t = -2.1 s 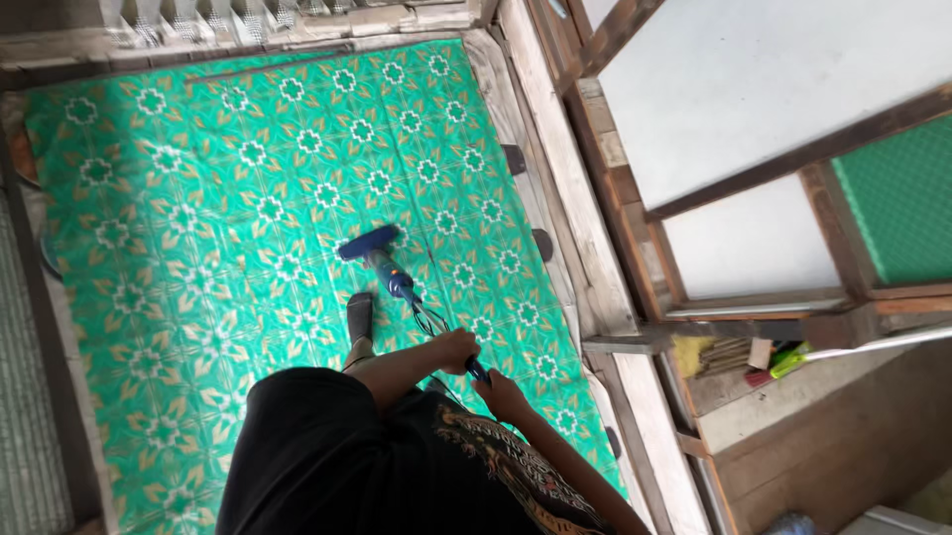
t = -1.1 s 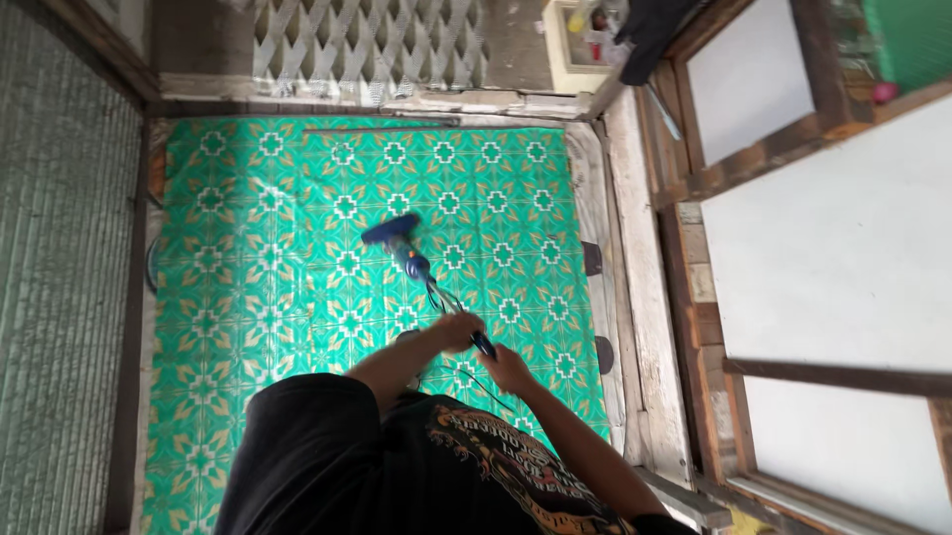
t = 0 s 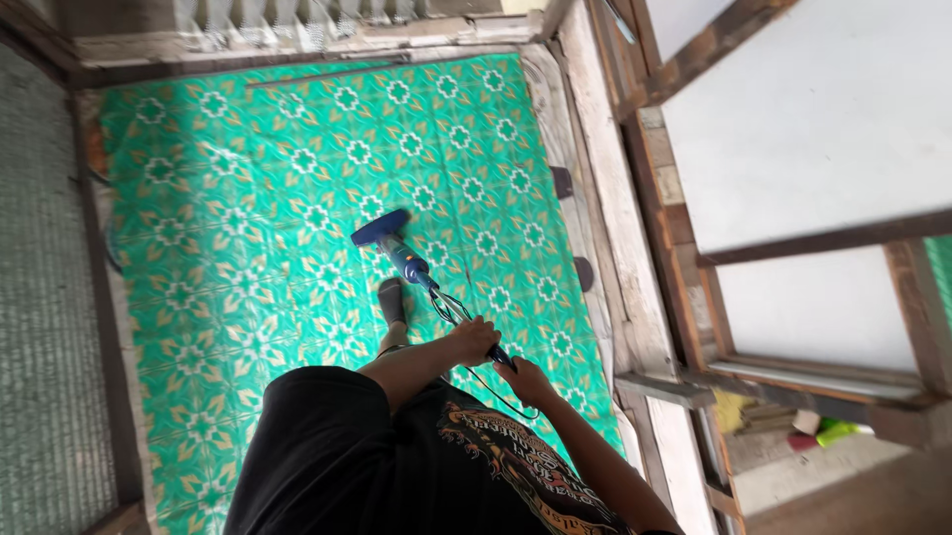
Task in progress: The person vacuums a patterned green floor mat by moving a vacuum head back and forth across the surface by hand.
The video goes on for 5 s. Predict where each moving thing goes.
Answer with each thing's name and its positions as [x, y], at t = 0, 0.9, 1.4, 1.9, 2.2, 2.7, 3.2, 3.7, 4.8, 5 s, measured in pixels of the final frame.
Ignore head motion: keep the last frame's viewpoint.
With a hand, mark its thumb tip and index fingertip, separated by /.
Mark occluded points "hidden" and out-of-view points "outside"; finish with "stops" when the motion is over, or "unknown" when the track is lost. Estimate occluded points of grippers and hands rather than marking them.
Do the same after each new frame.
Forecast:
blue corded stick vacuum cleaner: [415, 269] [386, 220] [359, 182] [382, 219] [397, 254] [387, 244] [347, 191] [318, 146] [391, 273] [391, 258]
left hand: [490, 363]/[491, 343] [461, 292]/[464, 275] [414, 259]/[423, 246] [443, 296]/[449, 282] [474, 336]/[475, 317] [465, 317]/[467, 298] [416, 263]/[420, 247] [376, 231]/[381, 208] [450, 368]/[454, 349] [442, 347]/[450, 329]
right hand: [495, 365]/[509, 376] [464, 292]/[481, 304] [421, 261]/[434, 272] [449, 298]/[462, 310] [481, 337]/[496, 349] [472, 318]/[486, 330] [418, 262]/[436, 276] [370, 227]/[385, 242] [458, 367]/[465, 383] [453, 347]/[460, 363]

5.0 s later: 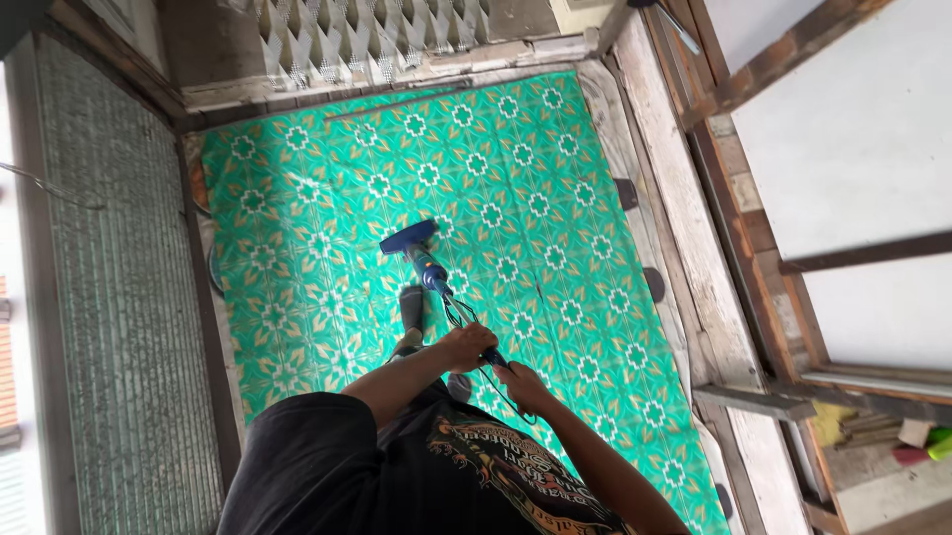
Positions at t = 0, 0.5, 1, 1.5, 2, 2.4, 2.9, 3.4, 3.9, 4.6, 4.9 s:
blue corded stick vacuum cleaner: [434, 276] [404, 216] [392, 199] [428, 269] [435, 285] [410, 254] [388, 233] [374, 317] [353, 446] outside outside
left hand: [487, 365]/[495, 346] [451, 291]/[459, 276] [427, 280]/[439, 265] [472, 361]/[481, 338] [477, 392]/[487, 369] [456, 341]/[466, 321] [424, 278]/[409, 280] [422, 356]/[429, 369] outside outside outside
right hand: [498, 365]/[505, 381] [454, 297]/[462, 313] [432, 282]/[442, 298] [478, 360]/[486, 374] [494, 390]/[499, 409] [462, 339]/[468, 357] [437, 295]/[442, 308] [419, 402]/[414, 396] [406, 499]/[411, 491] outside outside

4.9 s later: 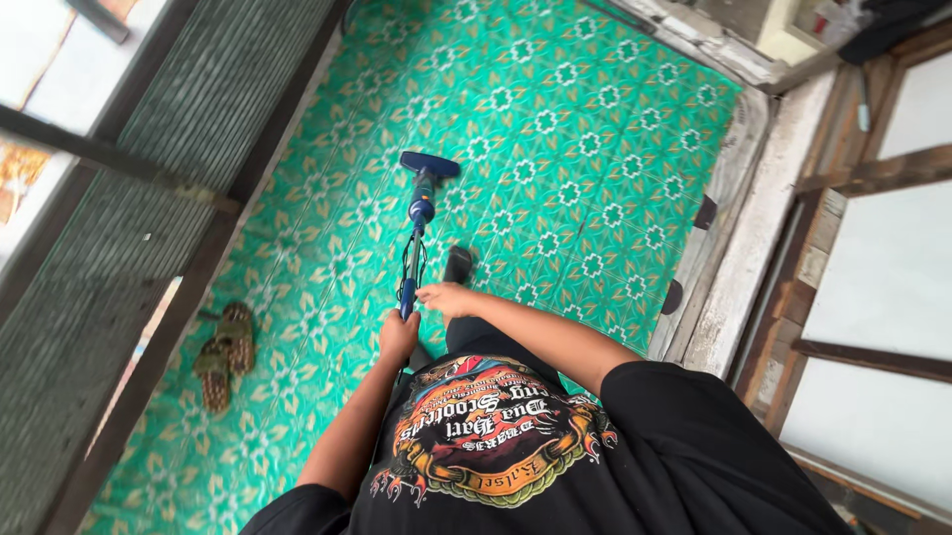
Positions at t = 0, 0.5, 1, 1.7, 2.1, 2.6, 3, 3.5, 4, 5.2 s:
blue corded stick vacuum cleaner: [421, 211] [474, 179] [496, 121] outside outside [532, 49] [524, 46] outside outside [430, 124]
left hand: [417, 311]/[405, 319] [480, 261]/[470, 274] [503, 188]/[497, 205] [508, 53]/[499, 70] [506, 19]/[498, 39] [531, 137]/[522, 153] [518, 133]/[511, 148] outside/[482, 1] outside [405, 217]/[396, 233]
right hand: [415, 300]/[406, 285] [535, 237]/[535, 240] [590, 211]/[584, 214] [597, 98]/[592, 108] [597, 84]/[591, 95] [611, 125]/[605, 132] [616, 123]/[610, 131] [605, 49]/[599, 60] [611, 36]/[604, 47] [541, 204]/[533, 209]

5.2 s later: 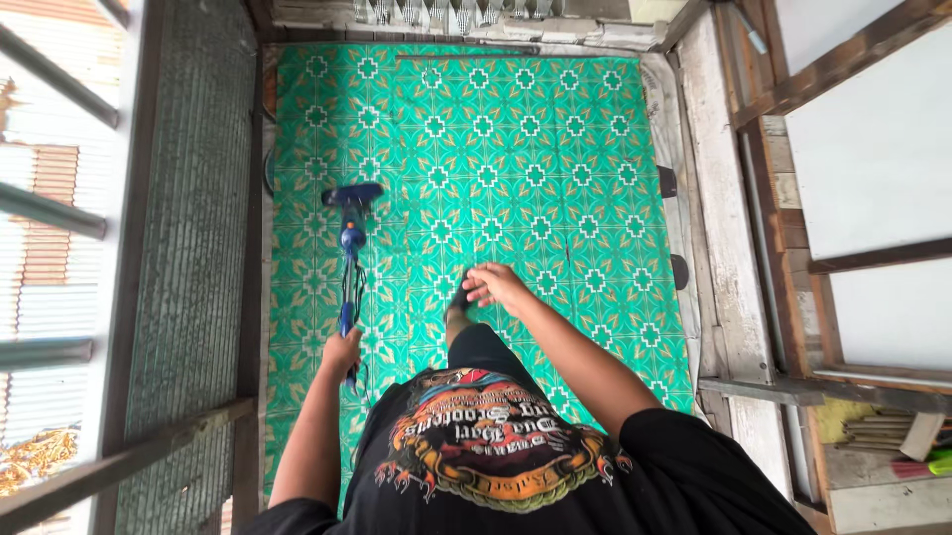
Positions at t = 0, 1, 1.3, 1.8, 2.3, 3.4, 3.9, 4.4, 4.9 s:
blue corded stick vacuum cleaner: [353, 238] [330, 449] [324, 465] [318, 459] [338, 360] [509, 119] [555, 54] [579, 29] [594, 2]
left hand: [362, 326]/[360, 343] outside outside outside [295, 467]/[286, 471] [485, 194]/[473, 203] [557, 116]/[539, 134] [616, 92]/[594, 121] [599, 77]/[579, 100]
right hand: [475, 268]/[471, 274] outside/[368, 527] outside/[346, 528] [358, 508]/[349, 474] [397, 436]/[395, 410] [563, 196]/[559, 184] [594, 144]/[588, 146] [602, 116]/[599, 125] [631, 79]/[633, 62]

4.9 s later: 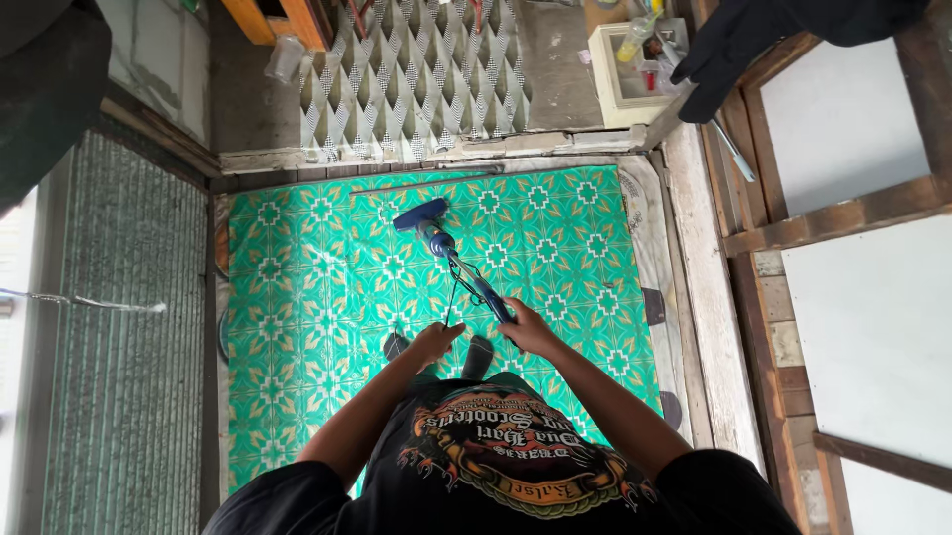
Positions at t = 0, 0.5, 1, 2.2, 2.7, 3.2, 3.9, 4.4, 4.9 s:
blue corded stick vacuum cleaner: [442, 244] [444, 224] [445, 213] [448, 193] [449, 194] [468, 240] [491, 351] [496, 416] [507, 483]
left hand: [465, 323]/[450, 345] [451, 308]/[442, 332] [454, 289]/[447, 310] [451, 261]/[448, 281] [455, 262]/[452, 278] [466, 312]/[465, 321] [471, 438]/[474, 438] [476, 492]/[474, 491] [500, 532]/outside
right hand: [498, 329]/[504, 297] [494, 315]/[492, 275] [499, 293]/[502, 266] [502, 257]/[502, 234] [498, 258]/[498, 234] [530, 306]/[528, 280] [557, 442]/[560, 411] [555, 522]/[561, 488] outside

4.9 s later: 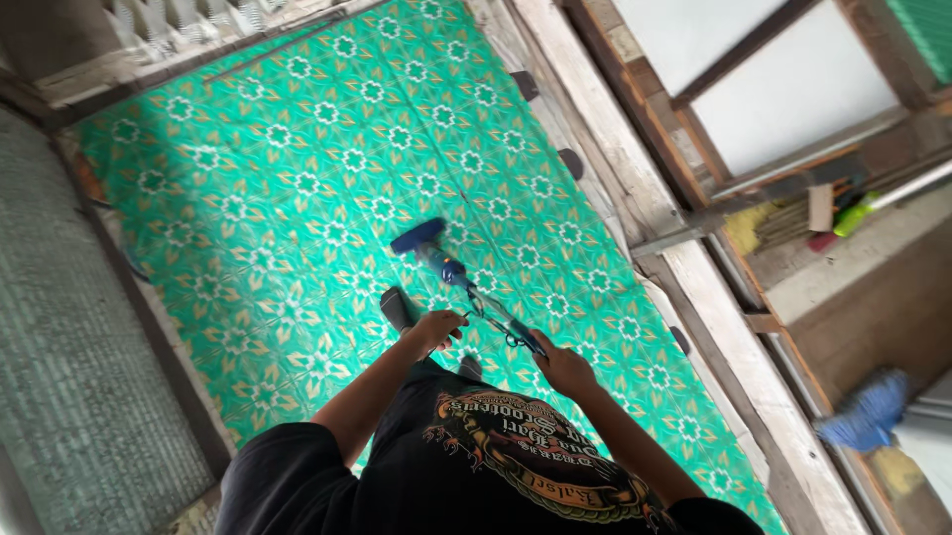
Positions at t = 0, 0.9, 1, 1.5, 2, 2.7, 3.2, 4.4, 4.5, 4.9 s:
blue corded stick vacuum cleaner: [452, 272] [426, 206] [427, 199] [434, 234] [440, 244] [417, 178] [415, 180] [437, 225] [442, 233] [459, 273]
left hand: [463, 318]/[469, 323] [435, 284]/[437, 291] [431, 281]/[432, 289] [437, 298]/[442, 306] [438, 313]/[443, 322] [425, 276]/[424, 280] [424, 263]/[426, 270] [445, 305]/[449, 307] [448, 311]/[453, 315] [470, 348]/[474, 353]
right hand: [534, 355]/[533, 328] [493, 281]/[493, 256] [490, 271]/[490, 247] [507, 305]/[506, 280] [515, 327]/[515, 301] [482, 249]/[481, 225] [486, 241]/[483, 217] [508, 274]/[503, 248] [511, 285]/[507, 259] [534, 329]/[529, 303]

